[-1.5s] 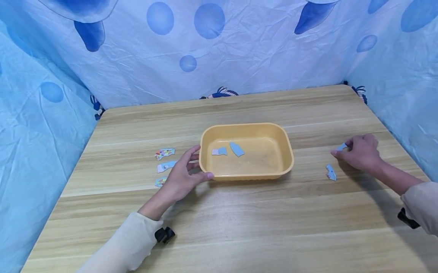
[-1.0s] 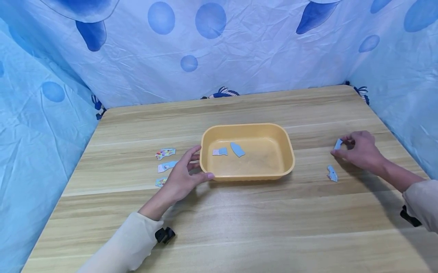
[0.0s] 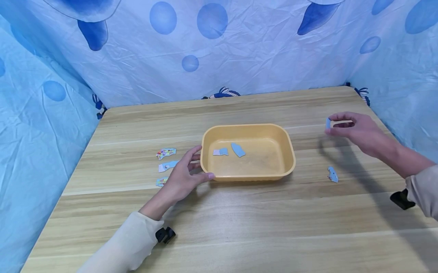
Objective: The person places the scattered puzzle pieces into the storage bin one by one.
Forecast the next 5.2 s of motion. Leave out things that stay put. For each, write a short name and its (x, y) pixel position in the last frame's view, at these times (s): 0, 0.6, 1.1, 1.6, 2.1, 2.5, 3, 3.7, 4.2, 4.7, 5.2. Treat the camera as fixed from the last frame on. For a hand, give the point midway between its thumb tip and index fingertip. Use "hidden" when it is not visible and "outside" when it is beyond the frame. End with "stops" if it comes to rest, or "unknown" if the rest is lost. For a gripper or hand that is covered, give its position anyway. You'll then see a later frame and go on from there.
narrow blue puzzle piece: (328, 124) (315, 115) (298, 113) (279, 117) (263, 128) (258, 135) (254, 143) (250, 152) stops
right hand: (325, 125) (313, 115) (294, 112) (275, 117) (260, 128) (255, 136) (251, 146) (245, 145) (249, 141) (262, 135) (273, 131)

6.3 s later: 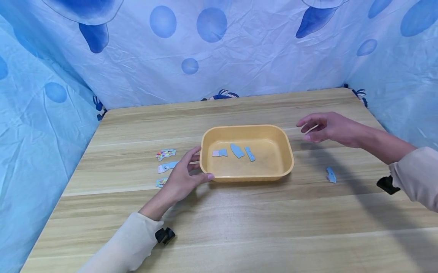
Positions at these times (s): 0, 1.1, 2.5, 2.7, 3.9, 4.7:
blue puzzle piece with dark spot: (331, 175) (331, 175) (331, 177) (330, 176) (327, 173) (319, 150)
right hand: (299, 131) (323, 150) (328, 178) (327, 178) (324, 175) (319, 148)

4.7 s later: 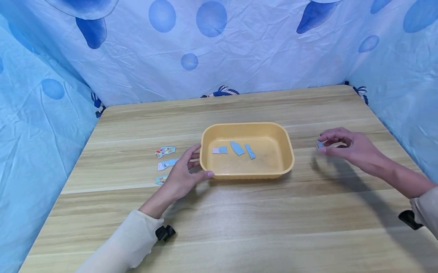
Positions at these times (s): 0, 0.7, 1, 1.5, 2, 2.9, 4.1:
blue puzzle piece with dark spot: (320, 145) (310, 128) (303, 123) (287, 120) (271, 126) (257, 139) (253, 145)
right hand: (319, 143) (310, 127) (302, 122) (284, 119) (268, 126) (253, 142) (250, 144)

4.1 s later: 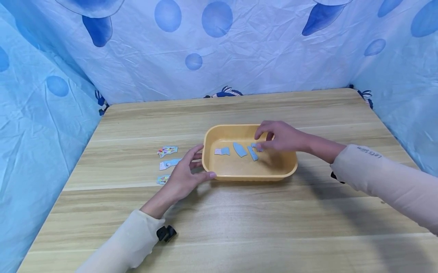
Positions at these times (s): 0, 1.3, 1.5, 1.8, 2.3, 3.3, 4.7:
right hand: (254, 145) (278, 134) (283, 135) (289, 138) (293, 147) (290, 153) (291, 153)

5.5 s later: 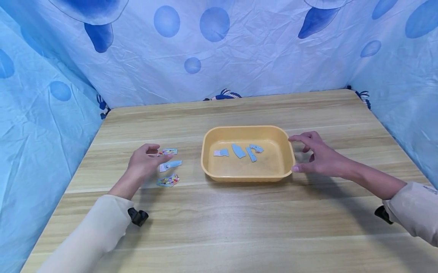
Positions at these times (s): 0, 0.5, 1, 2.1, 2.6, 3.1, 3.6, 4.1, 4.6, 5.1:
multicolored patterned puzzle piece: (168, 152) (168, 152) (168, 152) (167, 151) (168, 151) (168, 150) (168, 145) (170, 142) (175, 142) (178, 141)
left hand: (160, 150) (157, 152) (160, 152) (162, 153) (161, 154) (162, 153) (161, 148) (165, 146) (169, 145) (173, 144)

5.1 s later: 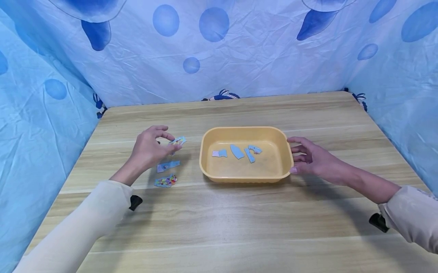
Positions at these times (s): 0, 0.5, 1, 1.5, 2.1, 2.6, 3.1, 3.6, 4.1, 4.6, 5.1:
multicolored patterned puzzle piece: (177, 142) (184, 142) (199, 142) (214, 142) (225, 151) (228, 160) (227, 171) stops
left hand: (171, 145) (178, 145) (195, 145) (209, 145) (220, 155) (224, 162) (224, 158) (207, 143) (183, 142) (168, 150) (161, 161)

